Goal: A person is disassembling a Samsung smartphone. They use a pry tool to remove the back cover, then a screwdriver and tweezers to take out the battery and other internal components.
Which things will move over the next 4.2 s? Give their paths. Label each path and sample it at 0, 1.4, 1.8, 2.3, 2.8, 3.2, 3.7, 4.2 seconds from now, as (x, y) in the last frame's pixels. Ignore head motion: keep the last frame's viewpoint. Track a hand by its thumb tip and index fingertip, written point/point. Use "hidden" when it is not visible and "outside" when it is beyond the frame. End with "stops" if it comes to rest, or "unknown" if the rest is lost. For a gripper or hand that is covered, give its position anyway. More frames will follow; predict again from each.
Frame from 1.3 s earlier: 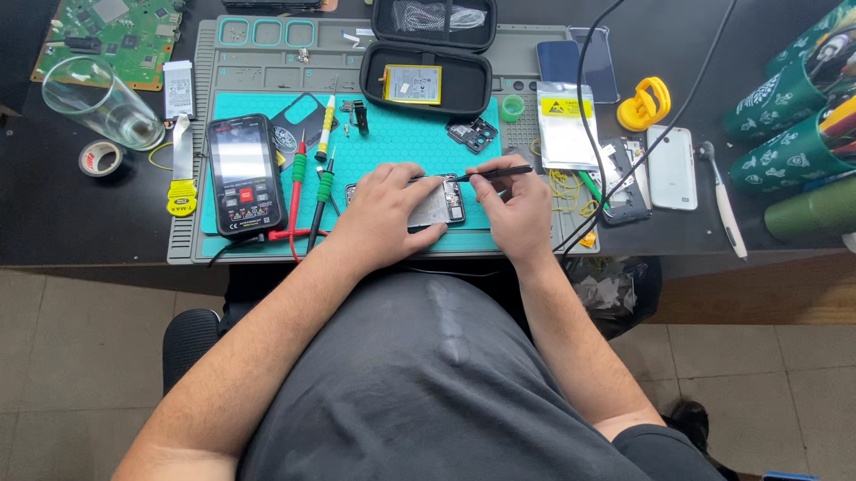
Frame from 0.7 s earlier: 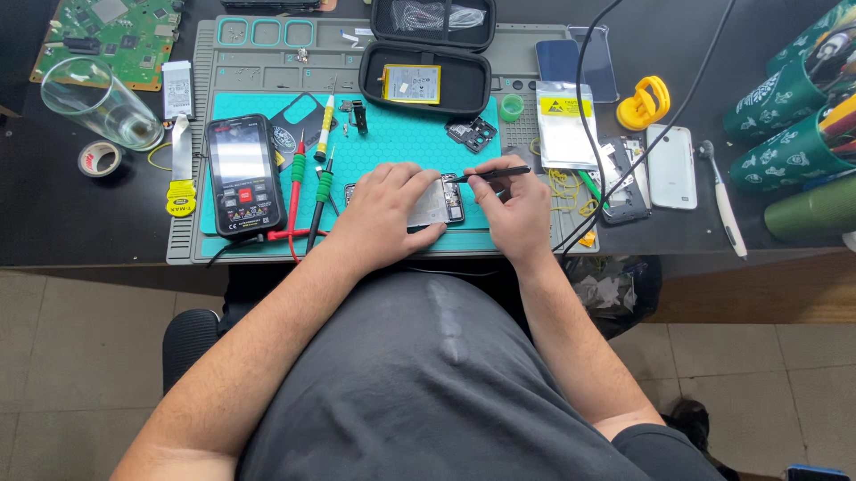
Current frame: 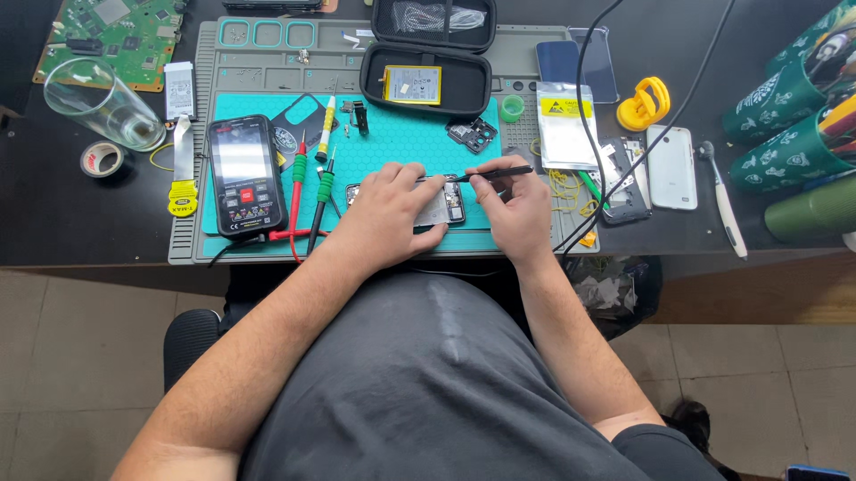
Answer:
black tweezers: (492, 174) (490, 171) (492, 171) (492, 172) (492, 171) (495, 178) (491, 193) (483, 192)
right hand: (473, 173)/(480, 171) (473, 171)/(477, 169) (472, 172)/(476, 169) (471, 172)/(476, 170) (471, 172)/(476, 169) (481, 175)/(489, 171) (489, 196)/(491, 185) (477, 191)/(475, 184)

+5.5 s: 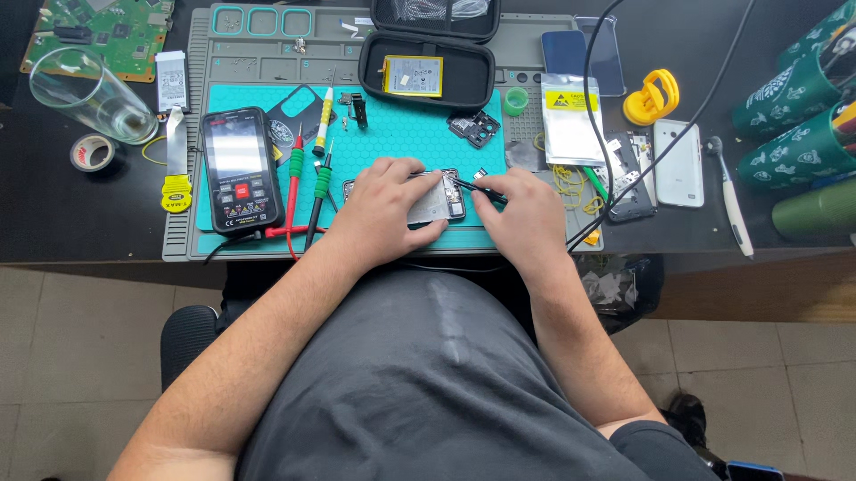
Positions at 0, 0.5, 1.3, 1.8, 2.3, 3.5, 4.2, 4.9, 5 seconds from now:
right hand: (476, 193)/(477, 186) (476, 190)/(473, 186) (477, 188)/(474, 185) (476, 182)/(475, 187) (477, 180)/(475, 185) (476, 175)/(478, 189) (479, 177)/(472, 174) stops

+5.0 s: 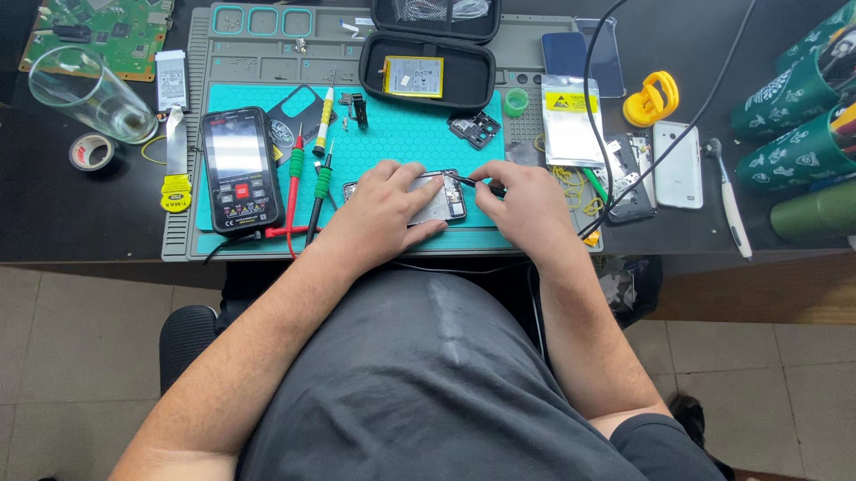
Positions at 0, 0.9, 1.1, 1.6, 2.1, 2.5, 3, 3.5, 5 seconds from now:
black tweezers: (486, 186) (486, 191) (487, 190) (486, 191) (476, 194) (482, 192) (485, 188) (487, 189) (489, 205)
right hand: (480, 182)/(473, 178) (479, 186)/(473, 183) (480, 185)/(473, 182) (478, 187)/(472, 184) (473, 191)/(478, 203) (478, 190)/(474, 189) (484, 187)/(476, 176) (488, 188)/(479, 178) (482, 201)/(482, 200)

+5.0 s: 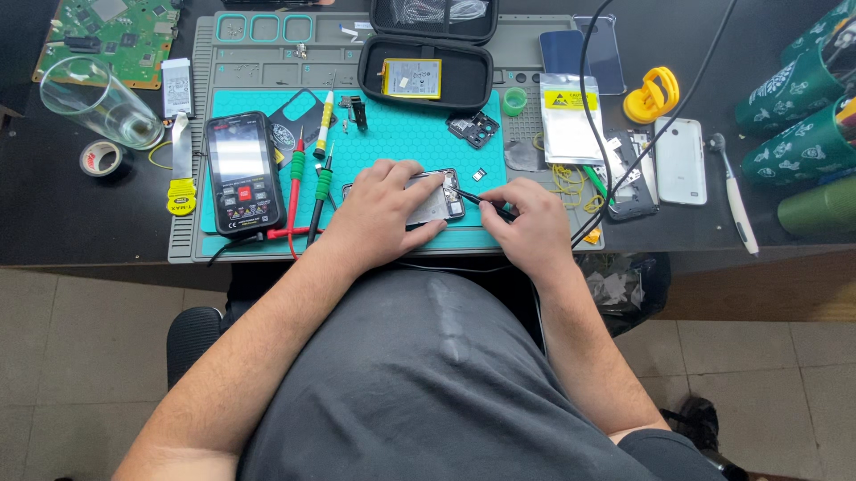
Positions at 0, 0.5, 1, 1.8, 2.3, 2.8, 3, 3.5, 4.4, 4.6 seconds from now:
right hand: (481, 201)/(481, 200) (479, 202)/(478, 201) (479, 203)/(479, 201) (481, 201)/(481, 200) (480, 202)/(479, 200) (482, 201)/(480, 198) (481, 201)/(479, 198) (479, 201)/(478, 199) (486, 184)/(485, 185) (480, 191)/(481, 189)

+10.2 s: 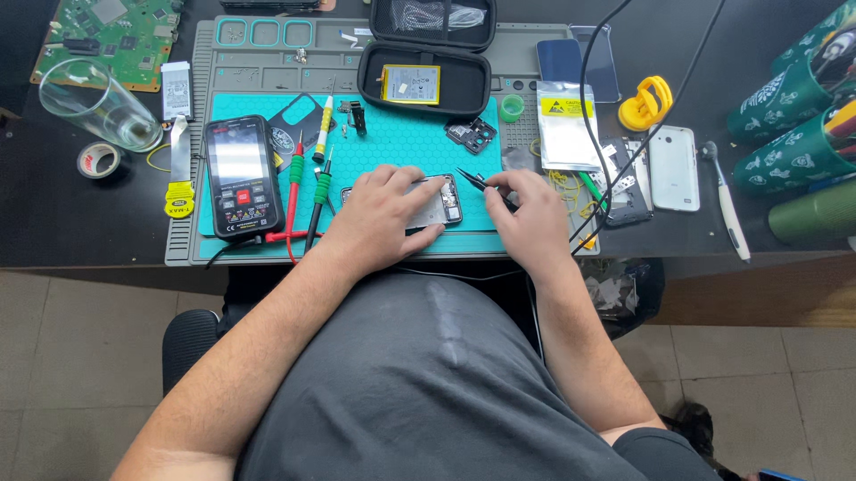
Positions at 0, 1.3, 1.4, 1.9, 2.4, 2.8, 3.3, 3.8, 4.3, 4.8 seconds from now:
left hand: (438, 227)/(442, 184) (435, 227)/(438, 179) (434, 228)/(430, 167) (430, 230)/(412, 180) (430, 229)/(414, 179) (430, 230)/(414, 180) (429, 230)/(413, 180) (430, 229)/(413, 179) (430, 229)/(413, 174) (420, 229)/(415, 166)
right hand: (490, 189)/(485, 184) (479, 198)/(481, 190) (481, 197)/(481, 190) (480, 179)/(474, 177) (476, 180)/(471, 182) (475, 182)/(470, 182) (476, 179)/(471, 177) (477, 176)/(473, 171) (482, 179)/(474, 166) (481, 172)/(475, 169)

